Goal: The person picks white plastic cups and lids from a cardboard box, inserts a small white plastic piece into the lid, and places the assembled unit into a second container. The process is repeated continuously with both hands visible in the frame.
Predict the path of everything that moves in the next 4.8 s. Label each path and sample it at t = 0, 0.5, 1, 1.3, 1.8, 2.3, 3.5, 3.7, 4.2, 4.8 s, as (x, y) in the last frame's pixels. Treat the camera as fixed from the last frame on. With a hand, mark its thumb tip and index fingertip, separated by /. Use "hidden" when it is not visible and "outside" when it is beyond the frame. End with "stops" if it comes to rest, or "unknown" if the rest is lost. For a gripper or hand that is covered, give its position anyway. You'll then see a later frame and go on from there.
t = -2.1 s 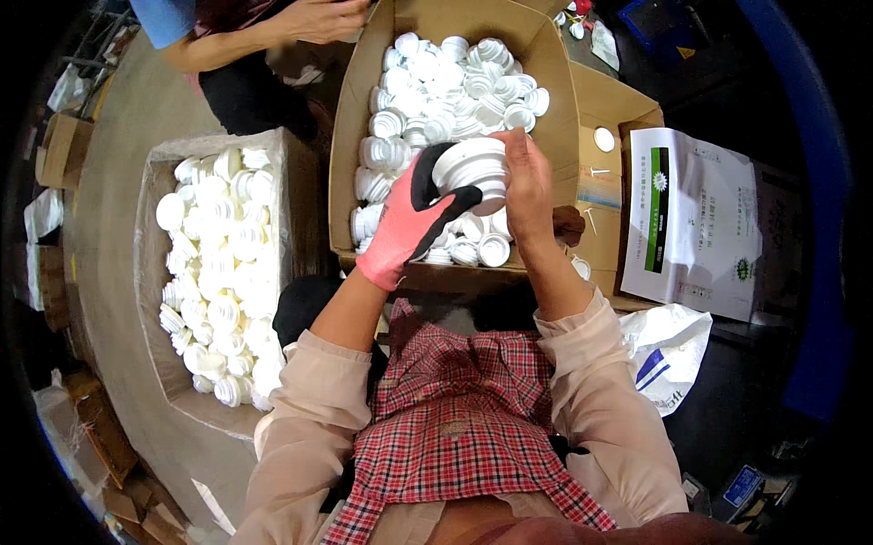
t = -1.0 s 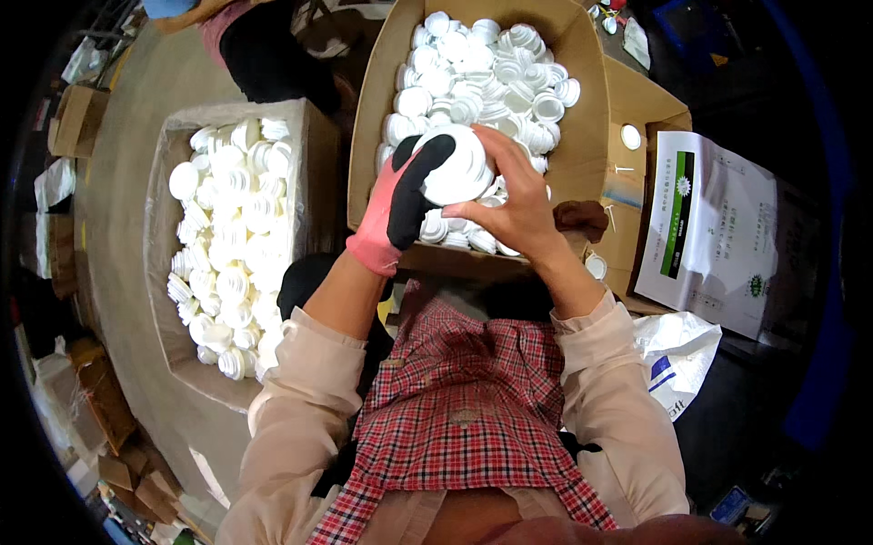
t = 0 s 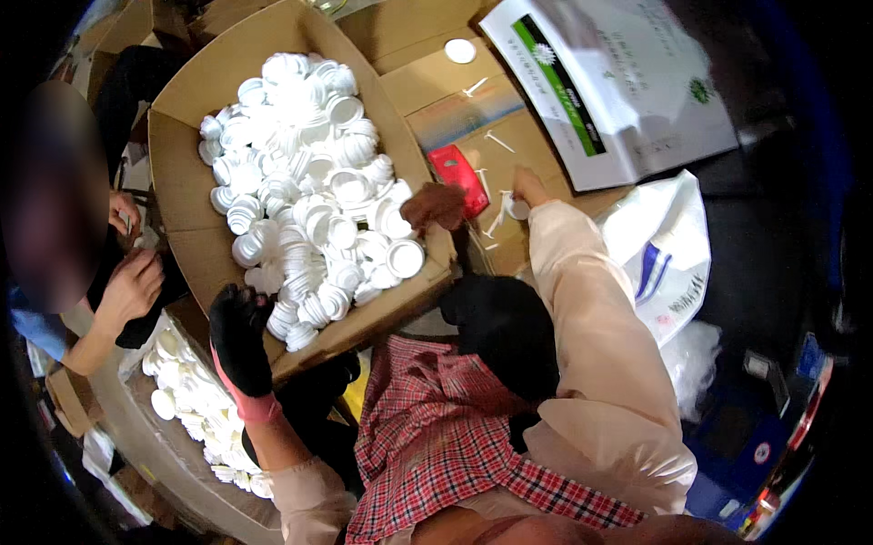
round white plastic lid: (517, 206) (491, 121) (460, 90) (436, 115) (262, 323) (284, 360) (210, 350) (221, 344) (226, 336) (196, 342)
round white plastic lid: (460, 50) (460, 50) (456, 63) (398, 64) hidden hidden hidden hidden hidden hidden
brown cloth: (434, 207) (434, 207) (434, 207) (434, 207) (434, 207) (434, 207) (214, 403) (214, 428) (235, 388) (276, 349)
thin white plastic stick: hidden (479, 89) (457, 79) (441, 111) (251, 270) (606, 120) hidden hidden hidden hidden
left hand: (223, 318)/(232, 290) (268, 300)/(281, 295) (281, 283)/(286, 274) (292, 326)/(289, 307) (271, 323)/(264, 288) (271, 358)/(246, 335) (260, 326)/(199, 304) (250, 332)/(220, 302) (247, 321)/(211, 305) (209, 325)/(187, 300)
right hand: (515, 191)/(514, 171) (490, 115)/(487, 106) (470, 75)/(470, 69) (458, 104)/(434, 93) (284, 282)/(258, 255) (591, 179)/(591, 180) (283, 321)/(257, 314) (278, 371)/(258, 377) (260, 308)/(262, 291) (367, 197)/(348, 172)

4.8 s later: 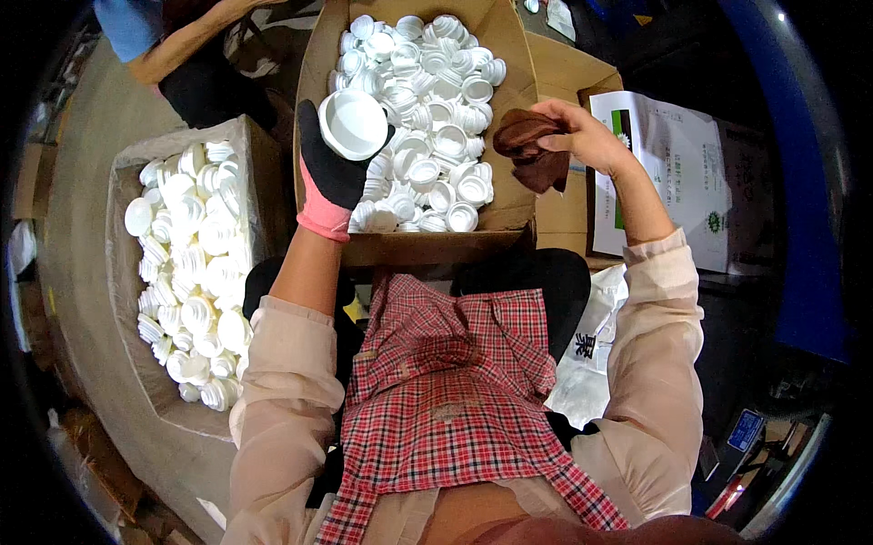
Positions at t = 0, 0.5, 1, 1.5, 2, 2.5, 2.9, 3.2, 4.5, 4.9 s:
round white plastic lid: (353, 124) (358, 124) (351, 127) (323, 122) (361, 135) (375, 132) (377, 131) (378, 131) (422, 147) (393, 126)
brown cloth: (532, 147) (568, 119) (513, 169) (524, 157) stops
white stepped plastic cap: hidden hidden hidden (446, 154) (432, 109) (395, 130) (394, 131) (394, 131) (422, 144) (391, 121)
left hand: (363, 126)/(352, 98) (314, 101)/(366, 87) (325, 110)/(361, 95) (305, 115)/(334, 94) (341, 117)/(373, 100) (401, 146)/(382, 99) (399, 143)/(387, 92) (395, 142)/(385, 91) (419, 165)/(404, 129) (353, 111)/(385, 104)
right hand: (537, 139)/(530, 119) (584, 94)/(594, 90) (514, 169)/(511, 159) (460, 180)/(456, 179) (445, 136)/(451, 80) (408, 170)/(403, 109) (416, 169)/(396, 121) (417, 167)/(395, 120) (446, 91)/(429, 125) (419, 137)/(411, 97)

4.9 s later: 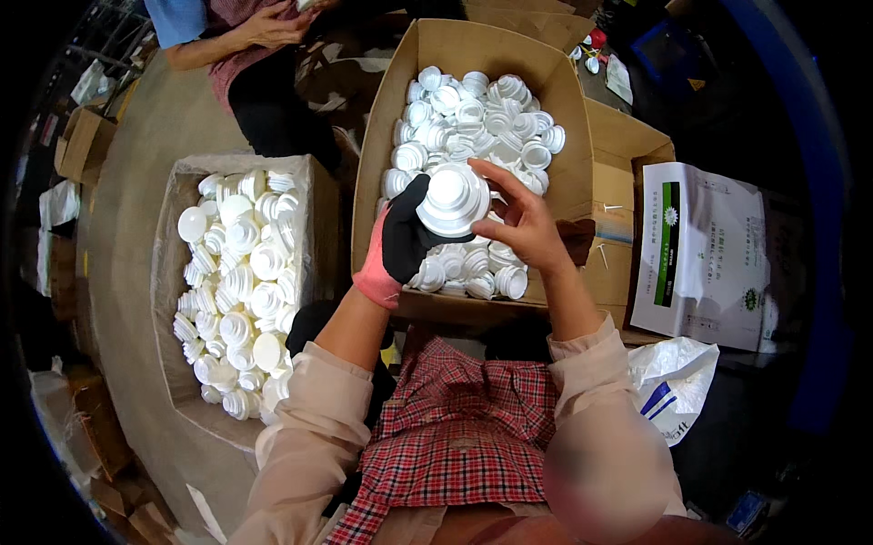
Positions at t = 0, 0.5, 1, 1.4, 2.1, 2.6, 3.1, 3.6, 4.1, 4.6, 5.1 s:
round white plastic lid: (453, 200) (446, 193) (484, 207) (406, 164) hidden hidden hidden hidden hidden hidden hidden
white stepped plastic cap: (452, 195) (444, 192) (479, 207) (401, 163) hidden hidden hidden hidden hidden hidden hidden
plastic-lined box of white caps: (243, 297) (243, 297) (243, 297) (243, 297) (243, 297) (243, 297) (243, 297) (243, 297) (243, 297) (271, 282) (261, 288)
left hand: (417, 182)/(447, 176) (415, 184)/(435, 171) (482, 236)/(456, 191) (411, 192)/(366, 164) (281, 236)/(262, 217) (251, 291)/(240, 270) (218, 369)/(195, 362) (248, 332)/(225, 317) (219, 422)/(206, 424) (257, 415)/(265, 395) (252, 413)/(261, 393)
right hand: (477, 216)/(473, 172) (463, 228)/(479, 176) (535, 164)/(491, 183) (525, 151)/(504, 162) (444, 280)/(437, 258) (454, 280)/(442, 259) (446, 275)/(439, 256) (449, 269)/(448, 258) (455, 269)/(446, 255) stops

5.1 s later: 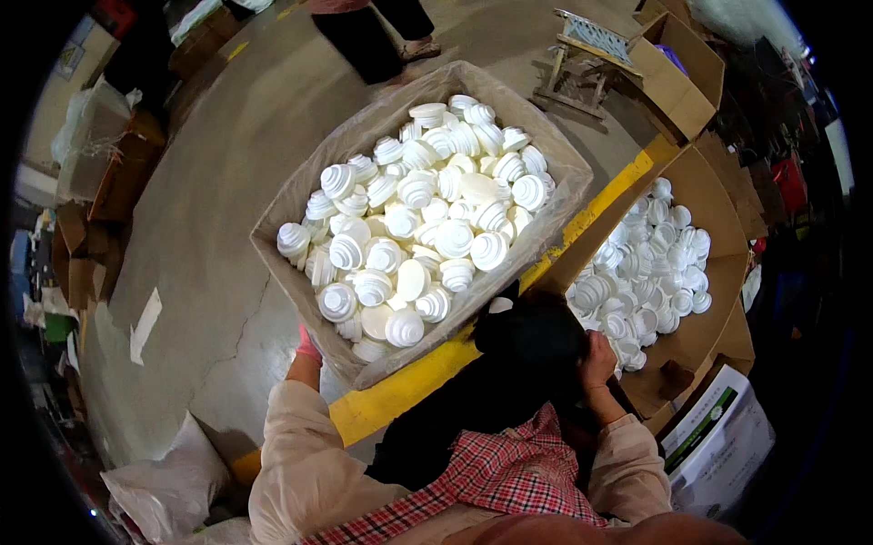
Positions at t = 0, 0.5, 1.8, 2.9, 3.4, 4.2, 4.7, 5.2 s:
round white plastic lid: hidden hidden (637, 475) (661, 432) (651, 503) (659, 320) (648, 286) (625, 257)
plastic-lined box of white caps: (416, 225) (417, 218) (487, 159) stops
left hand: (306, 307)/(328, 299) (326, 287)/(345, 276) (430, 253)/(434, 224) (581, 359)/(606, 347) (597, 365)/(619, 350) (658, 298)/(668, 291) (651, 301)/(648, 274) (639, 246)/(642, 226)
right hand: (582, 350)/(589, 335) (559, 375)/(563, 363) (685, 452)/(689, 449) (652, 439)/(670, 435) (649, 499)/(669, 496) (647, 350)/(683, 327) (630, 332)/(642, 329) (650, 318)/(649, 316)

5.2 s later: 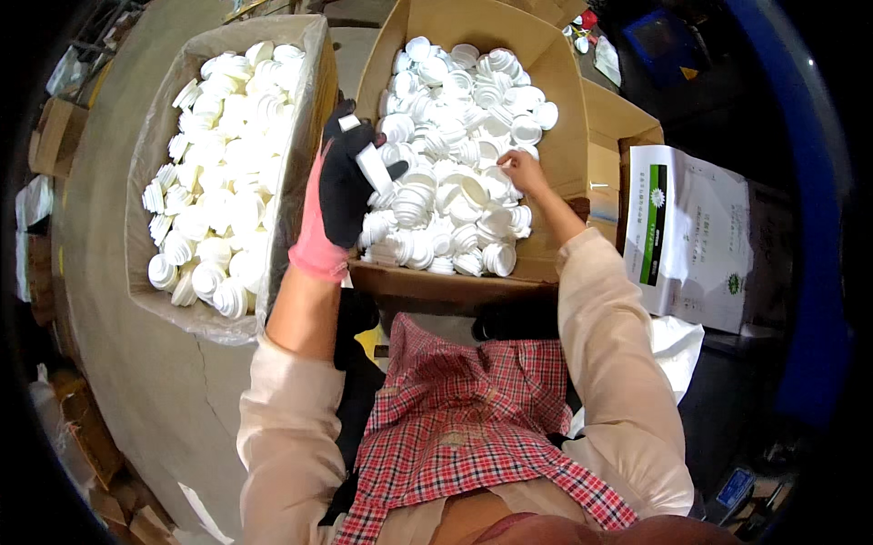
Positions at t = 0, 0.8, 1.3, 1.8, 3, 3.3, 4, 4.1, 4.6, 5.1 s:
round white plastic lid: (366, 154) (330, 165) (326, 168) (390, 161) (445, 174) (454, 176) (409, 172) (414, 180) (443, 174) (429, 143)
brown cloth: (578, 210) (578, 210) (578, 210) (578, 210) (454, 207) (512, 205) (465, 245) (463, 252) (463, 217) (508, 193)
thin white plastic stick: hidden hidden (396, 173) (686, 342) hidden hidden hidden hidden hidden hidden
left hand: (352, 136)/(355, 110) (309, 136)/(309, 113) (287, 143)/(304, 118) (436, 178)/(414, 145) (447, 168)/(462, 160) (461, 190)/(459, 157) (421, 173)/(395, 158) (419, 182)/(393, 165) (422, 166)/(427, 131) (429, 149)/(437, 116)
right hand: (499, 166)/(498, 164) (397, 184)/(399, 185) (402, 179)/(404, 179) (676, 346)/(682, 340) (464, 225)/(456, 212) (487, 215)/(479, 191) (461, 225)/(448, 214) (456, 221)/(446, 215) (495, 202)/(482, 190) (528, 176)/(520, 145)

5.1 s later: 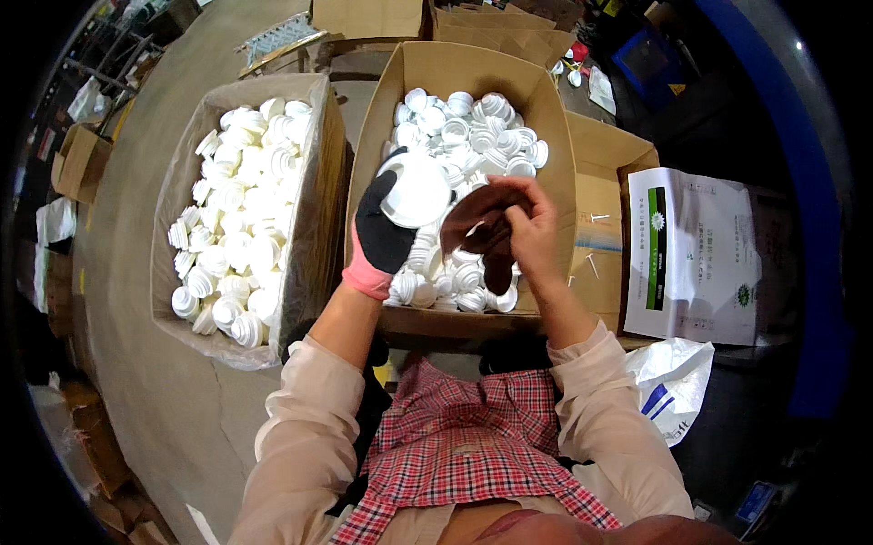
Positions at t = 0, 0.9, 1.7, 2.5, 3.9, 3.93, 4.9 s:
round white plastic lid: (413, 189) (450, 214) (372, 185) (414, 199) (445, 219) (444, 219) (312, 157)
brown cloth: (484, 229) (450, 256) (558, 201) (554, 214) stops
white stepped plastic cap: hidden hidden hidden (475, 195) (462, 220) (462, 220) (308, 157)
left hand: (411, 195)/(418, 166) (421, 200)/(459, 188) (321, 167)/(386, 151) (438, 215)/(416, 166) (449, 204)/(461, 187) (449, 203)/(464, 189) (309, 195)/(337, 162)
right hand: (505, 213)/(495, 185) (444, 256)/(430, 244) (569, 215)/(577, 197) (476, 215)/(479, 173) (469, 252)/(466, 200) (469, 252)/(466, 201) (478, 205)/(477, 207)

